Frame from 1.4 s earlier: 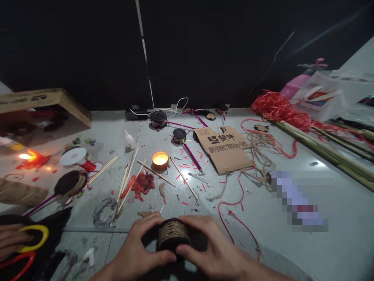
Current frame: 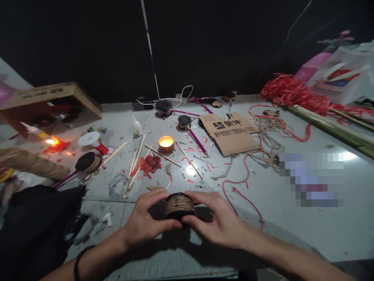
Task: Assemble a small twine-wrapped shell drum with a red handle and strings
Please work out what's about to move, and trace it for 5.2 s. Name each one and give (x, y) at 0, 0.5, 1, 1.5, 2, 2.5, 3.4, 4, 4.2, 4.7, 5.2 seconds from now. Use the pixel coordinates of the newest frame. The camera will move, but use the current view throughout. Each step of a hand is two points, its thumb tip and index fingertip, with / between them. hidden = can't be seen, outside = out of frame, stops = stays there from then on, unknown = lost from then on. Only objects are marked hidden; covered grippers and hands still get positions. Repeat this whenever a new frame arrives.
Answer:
thin red string: (227, 195) (227, 195) (227, 195) (227, 195) (227, 195) (229, 199) (179, 212) (200, 206) (209, 205) (206, 204) (204, 193)
left hand: (184, 225)/(174, 210) (184, 230)/(177, 208) (184, 229)/(179, 207) (183, 220)/(180, 199) (178, 214)/(180, 196) (180, 218)/(180, 198) (171, 215)/(176, 217) (157, 192)/(159, 196) (164, 197)/(165, 201) (165, 200)/(164, 210) (165, 200)/(164, 205)
right hand: (184, 219)/(179, 210) (184, 223)/(182, 213) (183, 223)/(181, 211) (183, 220)/(180, 205) (194, 211)/(192, 186) (238, 189)/(239, 194) (186, 212)/(187, 218) (236, 224)/(234, 226) (250, 220)/(249, 222) (236, 202)/(234, 202) (244, 195)/(244, 198)

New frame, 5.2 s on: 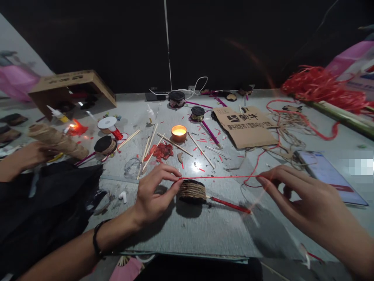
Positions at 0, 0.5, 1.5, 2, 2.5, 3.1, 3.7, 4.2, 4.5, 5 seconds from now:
twine-wrapped drum with red handle: (193, 191) (193, 191) (193, 191) (193, 191) (193, 191) (193, 191) (193, 191) (193, 191) (193, 191) (190, 182)
thin red string: (219, 177) (217, 191) (214, 193) (210, 186) (203, 178) (195, 179) (213, 183) stops
translucent glue stick: (214, 151) (214, 151) (218, 150) (227, 132) (199, 121) (193, 122) (190, 122) (189, 122) (185, 119) (187, 122)
left hand: (179, 180)/(179, 184) (182, 181)/(181, 184) (179, 182)/(181, 184) (178, 179)/(183, 178) (169, 163)/(169, 175) (175, 166)/(178, 165) unknown
right hand: (262, 181)/(261, 185) (256, 187)/(248, 178) (221, 151)/(220, 151) (235, 133)/(231, 133) (208, 116)/(204, 120) (203, 119)/(197, 123) (199, 118)/(193, 122) (198, 118)/(191, 122) (193, 118)/(186, 120) (193, 120)/(188, 123)

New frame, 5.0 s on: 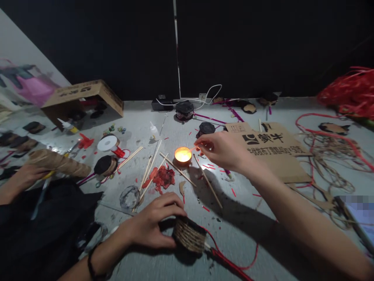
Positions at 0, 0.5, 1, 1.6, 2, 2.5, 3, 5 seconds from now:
twine-wrapped drum with red handle: (190, 235) (188, 219) (188, 211) (188, 212) (188, 212) (187, 210) (193, 213) (193, 213)
left hand: (181, 240)/(190, 219) (178, 225)/(188, 203) (179, 218)/(185, 198) (182, 237)/(179, 197) (176, 217)/(181, 198) (175, 216)/(179, 202) (184, 234)/(184, 193) unknown

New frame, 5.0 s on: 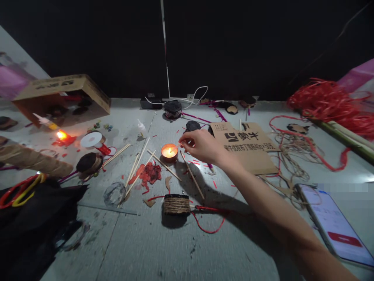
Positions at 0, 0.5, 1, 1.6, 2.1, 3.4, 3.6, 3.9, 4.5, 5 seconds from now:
translucent glue stick: (177, 146) (178, 146) (178, 146) (178, 145) (177, 146) (177, 148) (177, 147) (178, 145) (201, 160) (197, 162)
right hand: (184, 144)/(179, 148) (183, 145)/(179, 149) (184, 145)/(178, 148) (184, 146)/(179, 149) (183, 146)/(178, 149) (182, 146)/(177, 149) (182, 146)/(177, 149) (186, 143)/(181, 145) (216, 157)/(210, 160) (204, 161)/(201, 164)

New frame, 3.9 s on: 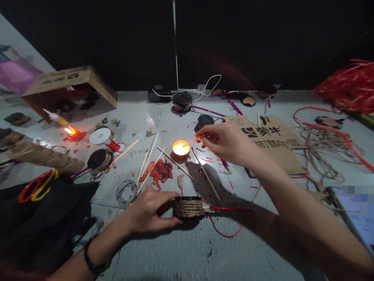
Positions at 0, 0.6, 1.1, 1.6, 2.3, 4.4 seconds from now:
translucent glue stick: (192, 142) (222, 161) (214, 162) (222, 170) (204, 206) hidden
right hand: (201, 139)/(195, 142) (243, 158)/(232, 161) (224, 161)/(219, 163) (248, 170)/(234, 169) (231, 207)/(215, 205) unknown

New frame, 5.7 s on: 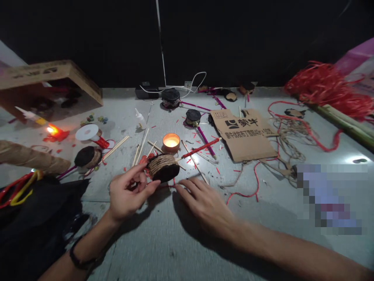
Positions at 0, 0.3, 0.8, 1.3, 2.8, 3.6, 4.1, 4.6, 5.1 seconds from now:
twine-wrapped drum with red handle: (163, 168) (163, 168) (180, 187) (183, 193) (181, 195) stops
thin red string: (173, 184) (186, 192) (215, 209) hidden (190, 195) (192, 193) (193, 193) (192, 192) hidden
left hand: (157, 180)/(153, 165) (157, 180)/(151, 166) (175, 198)/(173, 179) (179, 206)/(177, 187) (179, 207)/(177, 188) (180, 208)/(176, 190) (180, 207)/(177, 188) (176, 204)/(178, 186) (175, 205)/(178, 187)
right hand: (185, 198)/(176, 190) (164, 192)/(159, 193) (228, 214)/(222, 208) unknown

